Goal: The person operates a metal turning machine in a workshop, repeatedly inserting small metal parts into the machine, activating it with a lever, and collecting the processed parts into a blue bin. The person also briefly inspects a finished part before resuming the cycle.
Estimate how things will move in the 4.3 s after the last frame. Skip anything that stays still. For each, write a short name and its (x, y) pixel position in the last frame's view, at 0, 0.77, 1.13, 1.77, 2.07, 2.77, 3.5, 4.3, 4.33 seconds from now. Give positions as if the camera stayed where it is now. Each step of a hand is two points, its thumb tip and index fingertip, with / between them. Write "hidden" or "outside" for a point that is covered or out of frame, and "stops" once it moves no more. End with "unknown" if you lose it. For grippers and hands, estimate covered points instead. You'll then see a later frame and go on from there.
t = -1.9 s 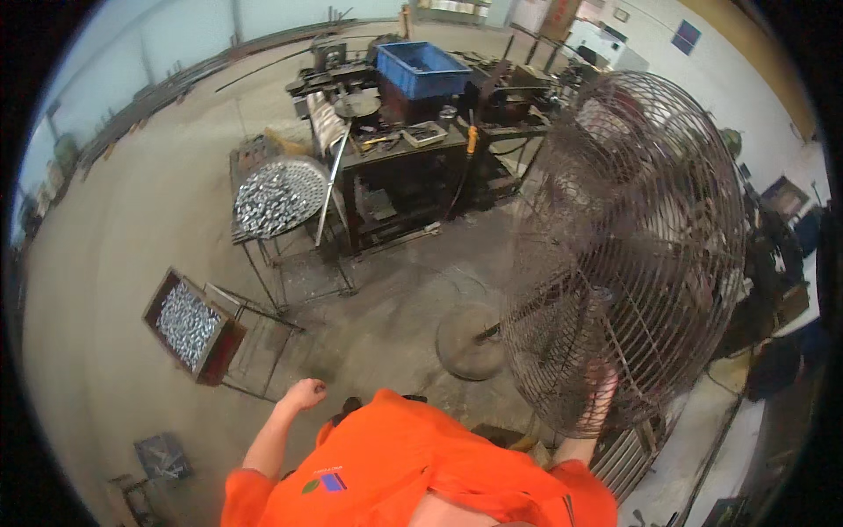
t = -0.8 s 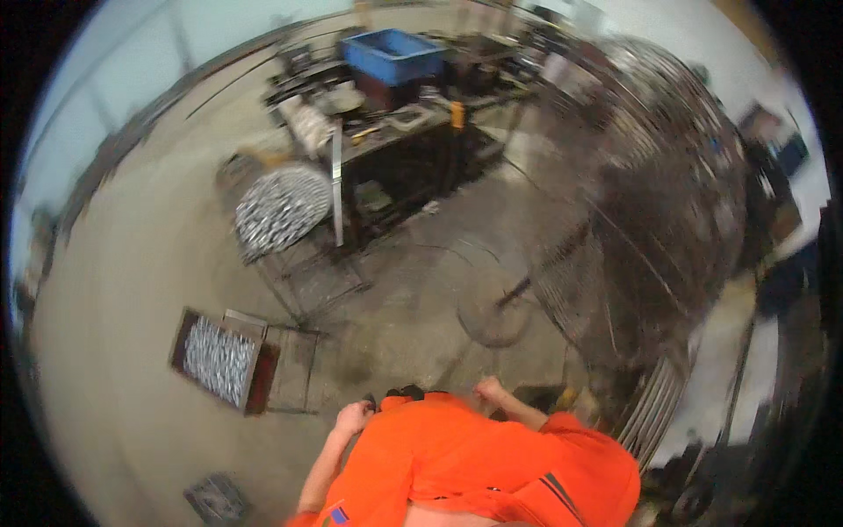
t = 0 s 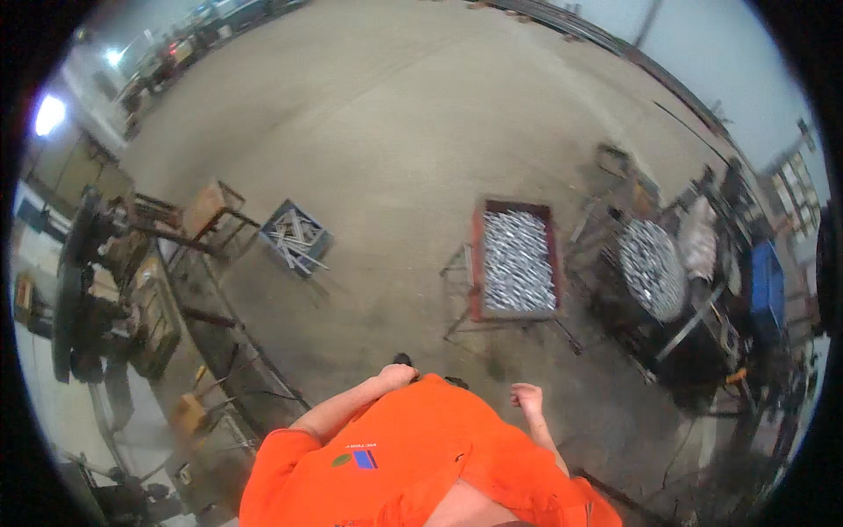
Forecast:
long steel clamping lever: (685, 125) (685, 125) (685, 125) (685, 125) (685, 125) (685, 125) (689, 138) stops
left hand: (414, 384)/(416, 380) (356, 230)/(359, 229) (395, 177)/(395, 180) (477, 119)/(480, 123) (520, 99)/(520, 103) (643, 94)/(645, 96) (646, 118)/(647, 122) (645, 106)/(645, 109) (646, 105)/(646, 109)
right hand: (516, 390)/(512, 387) (433, 220)/(430, 217) (447, 190)/(449, 187) (506, 180)/(508, 183) (530, 179)/(531, 182) (567, 151)/(565, 150) (617, 165)/(616, 168) (652, 218)/(659, 229) (653, 221)/(660, 231)

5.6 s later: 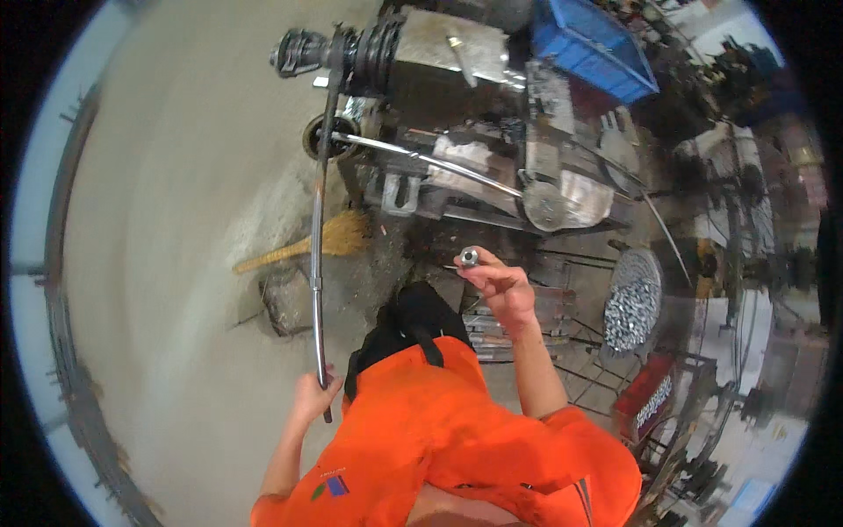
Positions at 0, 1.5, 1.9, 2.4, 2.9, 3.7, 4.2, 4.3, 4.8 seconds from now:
long steel clamping lever: (316, 237) (388, 179) stops
left hand: (332, 379)/(329, 373) (453, 182)/(452, 174) (436, 166)/(429, 165) (430, 150)/(420, 144) (427, 144)/(417, 139) (430, 149)/(418, 143) (439, 157)/(433, 157) (437, 161)/(432, 160) (581, 162)/(573, 156)
right hand: (490, 282)/(469, 270) (621, 62)/(615, 60) (637, 103)/(632, 91) (662, 222)/(662, 210) (643, 285)/(643, 281) (632, 271)/(634, 270) (637, 283)/(640, 285) (641, 279)/(641, 281) (635, 204)/(631, 189)

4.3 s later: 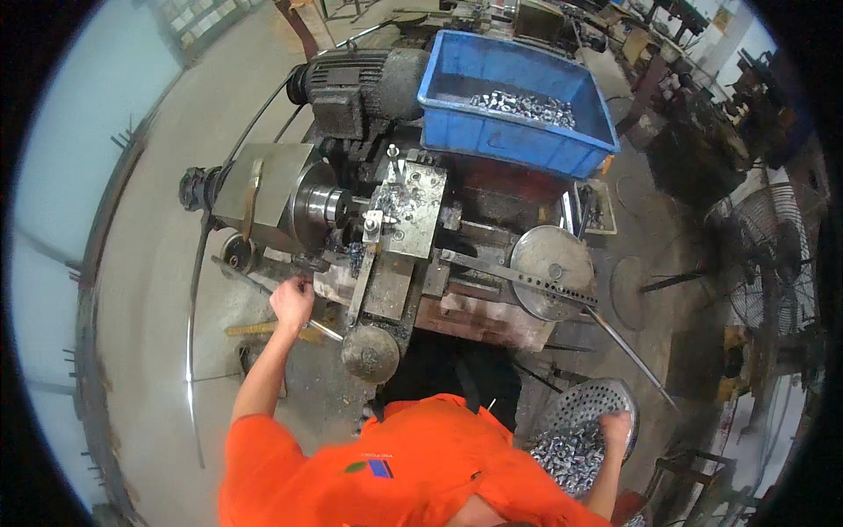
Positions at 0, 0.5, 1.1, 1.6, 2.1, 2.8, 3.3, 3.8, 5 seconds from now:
long steel clamping lever: (191, 323) (191, 323) (191, 323) (191, 323) (196, 306) (194, 286) (186, 312) stops
steel carriage feed lever with disc: (631, 354) (631, 354) (631, 354) (631, 354) (631, 354) (631, 354) (631, 354) (638, 357) (563, 377)
small steel hex fitting: hidden (494, 323) (401, 319) (347, 271) hidden hidden (366, 203) stops
left hand: (307, 283)/(307, 280) (390, 307)/(395, 295) (409, 319)/(396, 329) (310, 306)/(311, 295) (207, 359)/(194, 345) (183, 346)/(182, 344) (217, 301)/(210, 293) (283, 303)/(279, 295) (263, 267)/(267, 274)
right hand: (605, 419)/(607, 420) (504, 363)/(494, 343) (421, 362)/(406, 343) (378, 297)/(364, 282) (378, 208)/(380, 204) (371, 216)/(378, 211) (424, 237)/(418, 217) (617, 341)/(626, 320) (555, 399)/(562, 393)

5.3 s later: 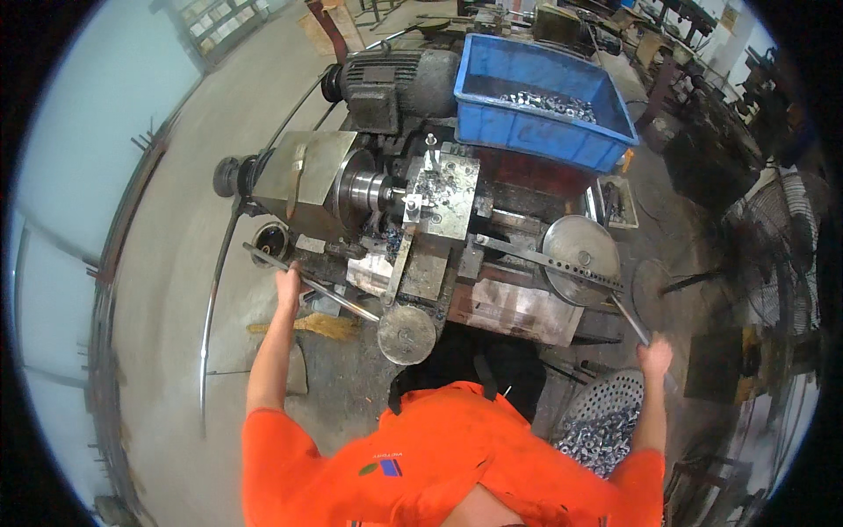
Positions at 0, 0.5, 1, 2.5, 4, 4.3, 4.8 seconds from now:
long steel clamping lever: (211, 303) (211, 303) (211, 303) (240, 285) (229, 261) (229, 261) (238, 285)
steel carriage feed lever with disc: (645, 340) (663, 346) stops
small steel hex fitting: (396, 195) (396, 195) (396, 195) (523, 94) hidden hidden hidden
left hand: (297, 259)/(301, 263) (325, 299)/(313, 294) (328, 307)/(316, 300) (253, 303)/(255, 301) (232, 295)/(238, 292) (230, 296)/(235, 294) (245, 303)/(247, 303)
right hand: (642, 351)/(653, 338) (599, 361)/(612, 340) (582, 344)/(585, 324) (523, 112)/(519, 92) (621, 404)/(623, 401) (618, 400)/(616, 399) (647, 365)/(641, 360)

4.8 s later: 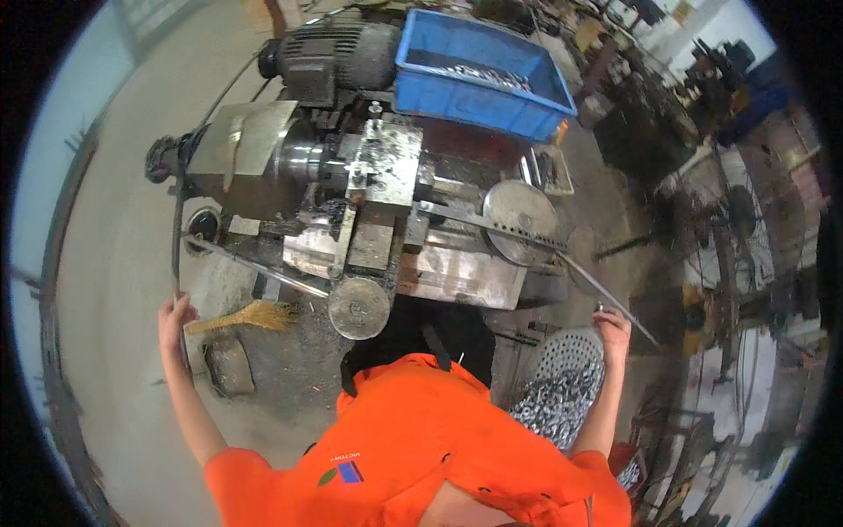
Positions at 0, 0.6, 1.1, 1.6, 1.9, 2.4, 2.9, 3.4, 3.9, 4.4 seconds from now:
long steel clamping lever: (177, 277) (180, 286) (182, 294) (141, 273) (158, 283) (147, 303) stops
steel carriage feed lever with disc: (610, 298) (610, 298) (610, 298) (610, 298) (610, 298) (610, 298) (613, 301) (565, 321) (537, 341) (557, 327)
small steel hex fitting: (601, 311) hidden hidden hidden hidden (337, 164) stops
left hand: (185, 295)/(187, 296) (201, 361)/(191, 359) (189, 347)/(182, 348) (129, 325)/(127, 329) (154, 339)/(150, 344) (252, 295)/(244, 289) (248, 282)/(242, 276) (222, 239)/(228, 248) stops
right hand: (597, 320)/(591, 316) (354, 177)/(350, 170) (343, 171)/(348, 167) (340, 172)/(346, 168) (335, 173)/(340, 168) (478, 233)/(475, 216) (592, 293)/(598, 274) (572, 353)/(577, 349) (527, 371)/(527, 369) (560, 358)/(563, 354)

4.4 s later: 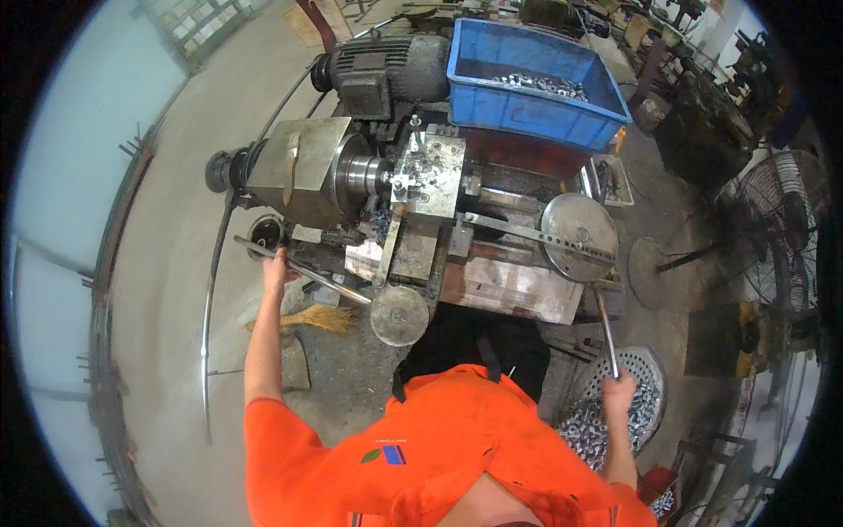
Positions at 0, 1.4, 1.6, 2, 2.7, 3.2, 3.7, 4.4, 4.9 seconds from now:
long steel clamping lever: (208, 300) (214, 276) (214, 298) (209, 290) (238, 294) (234, 291) (213, 330) stops
steel carriage feed lever with disc: (610, 347) (573, 363) stops
metal lathe tool slide block: (432, 174) (399, 179) stops
small steel hex fitting: (389, 177) hidden hidden hidden hidden (395, 173) (391, 277) (382, 292) (387, 285)
left hand: (282, 247)/(288, 257) (217, 288)/(211, 283) (203, 327)/(214, 340) (194, 317)/(207, 331) (232, 334)/(241, 349) (250, 334)/(243, 341) (373, 284)/(376, 260) (351, 285)/(382, 273) (351, 282)/(380, 270)
right hand: (610, 379)/(614, 375) (400, 192)/(400, 185) (392, 192)/(394, 188) (393, 187)/(391, 184) (394, 188)/(394, 184) (397, 184)/(392, 173) (417, 315)/(386, 295) (426, 310)/(382, 312) (421, 331)/(374, 313)

